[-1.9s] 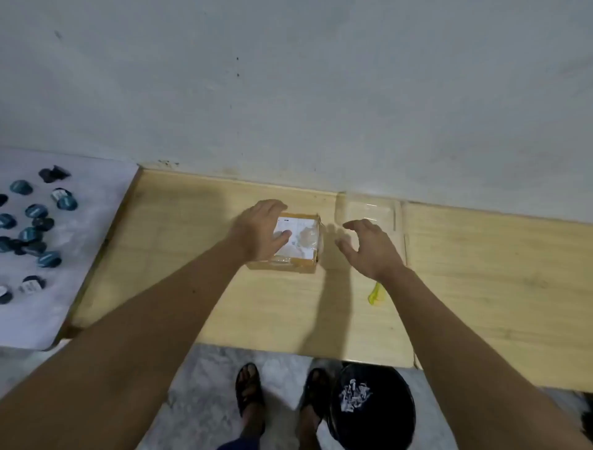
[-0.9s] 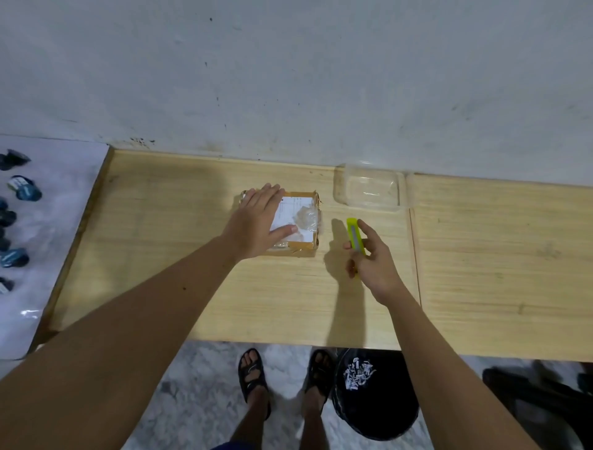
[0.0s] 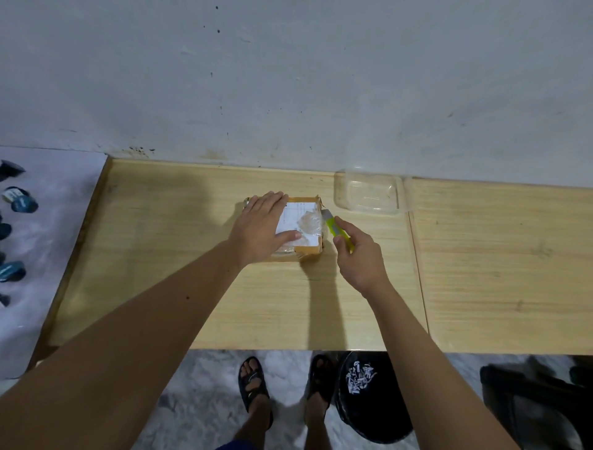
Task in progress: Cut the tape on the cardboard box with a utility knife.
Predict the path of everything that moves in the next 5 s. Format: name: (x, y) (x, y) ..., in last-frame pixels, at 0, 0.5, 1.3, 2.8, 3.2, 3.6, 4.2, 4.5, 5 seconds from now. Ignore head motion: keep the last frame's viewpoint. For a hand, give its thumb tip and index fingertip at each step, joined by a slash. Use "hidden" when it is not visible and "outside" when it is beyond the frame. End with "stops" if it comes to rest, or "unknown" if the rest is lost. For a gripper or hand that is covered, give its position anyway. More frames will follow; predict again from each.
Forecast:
small cardboard box: (289, 226) (292, 226) (291, 220) (309, 210) (310, 209) (307, 207) (318, 214) (325, 214) (328, 212)
yellow-green utility knife: (337, 231) (340, 234) (360, 233) (346, 230) (337, 257) (353, 253) (366, 263) (376, 264) (374, 253)
left hand: (297, 231)/(282, 193) (299, 226)/(281, 191) (300, 208)/(260, 198) (310, 252)/(289, 198) (312, 249)/(289, 196) (327, 248)/(289, 193) (293, 243)/(308, 199) (310, 253)/(310, 210) (325, 249)/(327, 200)
right hand: (340, 235)/(337, 217) (345, 240)/(334, 218) (361, 239)/(358, 219) (346, 237)/(346, 218) (337, 259)/(335, 239) (354, 258)/(353, 239) (364, 270)/(365, 249) (371, 268)/(376, 247) (371, 259)/(378, 241)

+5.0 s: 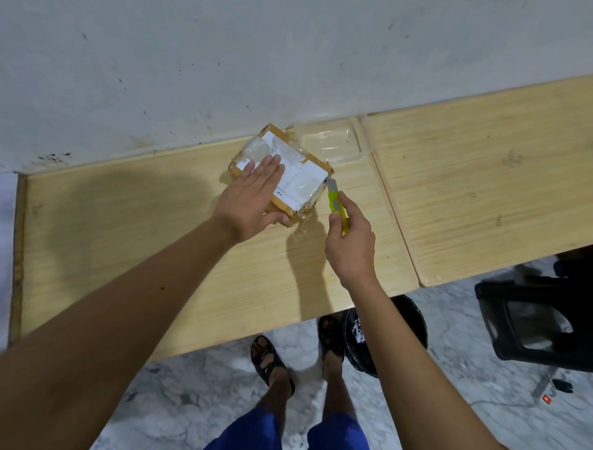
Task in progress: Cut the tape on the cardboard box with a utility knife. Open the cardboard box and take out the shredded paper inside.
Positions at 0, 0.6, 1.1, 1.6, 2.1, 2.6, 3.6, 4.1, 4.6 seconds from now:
small cardboard box: (282, 174) (281, 174) (281, 175) (281, 174) (280, 173) (280, 173) (280, 172) (281, 170) (238, 189)
yellow-green utility knife: (337, 207) (330, 211) (320, 227) (318, 230) (331, 217) (341, 219) (401, 187) (391, 177) (391, 177)
left hand: (289, 216)/(278, 162) (289, 217)/(277, 164) (288, 217)/(276, 163) (290, 216)/(278, 163) (290, 214)/(277, 162) (287, 211)/(277, 162) (305, 214)/(274, 165) (305, 215)/(276, 167) (208, 222)/(203, 186)
right hand: (338, 214)/(343, 193) (330, 222)/(333, 198) (320, 236)/(322, 210) (321, 240)/(323, 214) (342, 225)/(338, 206) (329, 239)/(343, 185) (398, 192)/(405, 184) (360, 170)/(364, 153) (285, 176)/(257, 146)

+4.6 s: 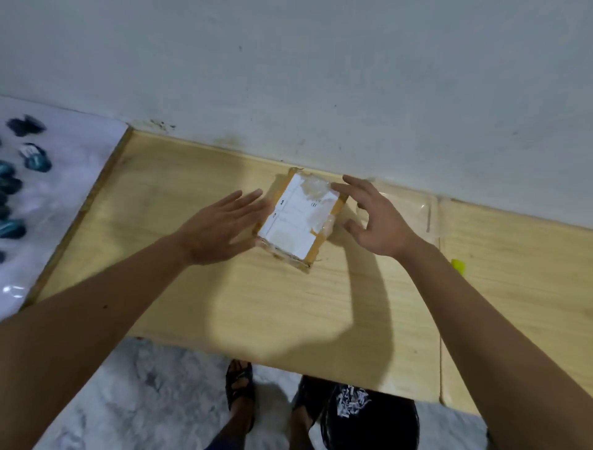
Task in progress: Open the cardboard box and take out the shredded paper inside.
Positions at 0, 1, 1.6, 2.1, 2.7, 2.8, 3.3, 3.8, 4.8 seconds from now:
small cardboard box: (299, 218) (270, 214) (278, 207) (284, 215) (281, 212) (280, 213) (280, 213) (281, 213) (274, 207)
white shredded paper: hidden (253, 221) (253, 221) (253, 221) (253, 221) (253, 221) (252, 224) (255, 225) (288, 221)
left hand: (260, 236)/(271, 202) (258, 257)/(231, 191) (256, 259)/(238, 184) (252, 259)/(246, 188) (250, 260)/(248, 186) (249, 259)/(248, 187) (252, 260)/(250, 187) (251, 261)/(249, 186) (244, 258)/(243, 184)
right hand: (348, 225)/(335, 187) (302, 186)/(307, 176) (307, 155)/(317, 148) (315, 165)/(326, 157) (282, 232)/(281, 192) (279, 247)/(275, 203) (269, 246)/(272, 219) (279, 247)/(277, 215) (316, 223)/(310, 218)

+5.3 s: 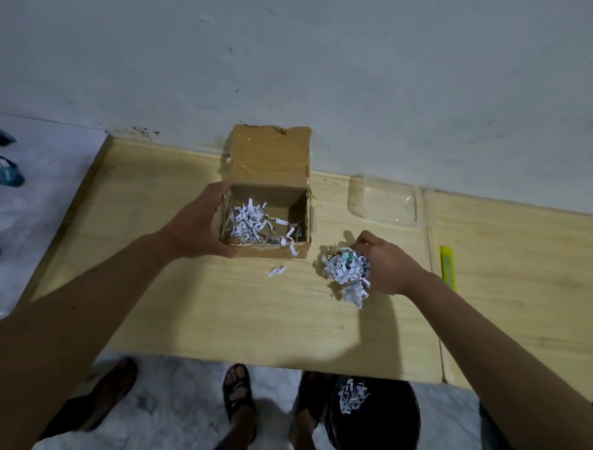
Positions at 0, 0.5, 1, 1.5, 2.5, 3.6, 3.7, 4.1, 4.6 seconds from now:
white shredded paper: (347, 269) (342, 277) (331, 276) (331, 276) (331, 276) (286, 228) (301, 234) (357, 265) (328, 279)
left hand: (239, 258)/(243, 183) (241, 257)/(239, 184) (243, 259)/(237, 184) (238, 256)/(230, 185) (239, 258)/(229, 185) (235, 258)/(228, 187) (237, 258)/(230, 185) stops
right hand: (364, 275)/(354, 261) (356, 290)/(347, 249) (335, 250)/(330, 226) (278, 244)/(272, 236) (242, 242)/(234, 231) (277, 222)/(272, 221) (298, 226)/(293, 226) (360, 263)/(354, 250) (355, 257)/(347, 243)

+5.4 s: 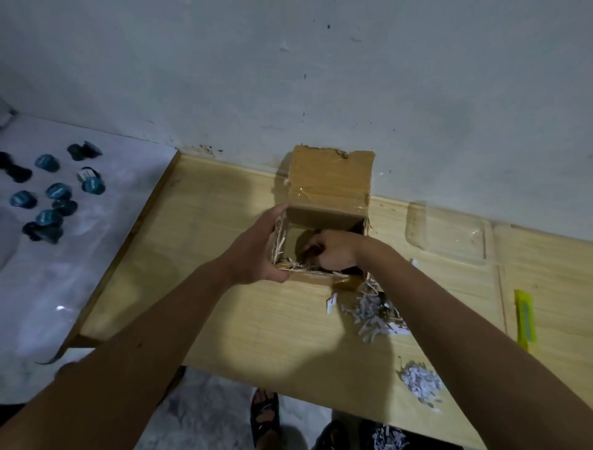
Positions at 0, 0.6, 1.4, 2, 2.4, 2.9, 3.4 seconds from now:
right hand: (309, 260)/(299, 258) (305, 252)/(297, 247) (300, 255)/(298, 254) (302, 245)/(293, 240) (306, 265)/(287, 259) (306, 269)/(288, 269) (297, 265)/(291, 263)

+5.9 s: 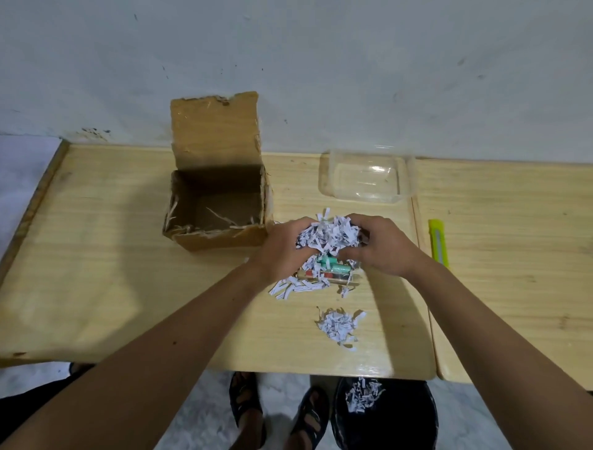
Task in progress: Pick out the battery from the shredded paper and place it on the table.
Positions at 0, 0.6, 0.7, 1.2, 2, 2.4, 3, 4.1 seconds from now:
green battery pack: (329, 271) (329, 271) (329, 271) (329, 271) (330, 281) (326, 286) (342, 270) (392, 217)
left hand: (316, 247)/(320, 227) (304, 244)/(313, 227) (304, 246)/(313, 227) (303, 247)/(311, 227) (303, 245)/(311, 223) (304, 246)/(313, 226) (306, 248)/(316, 229) (301, 245)/(316, 232)
right hand: (338, 255)/(336, 234) (343, 252)/(339, 221) (343, 250)/(342, 217) (339, 277)/(335, 267) (331, 287)/(335, 275) (326, 301)/(328, 275) (347, 282)/(345, 258) (407, 234)/(405, 208)

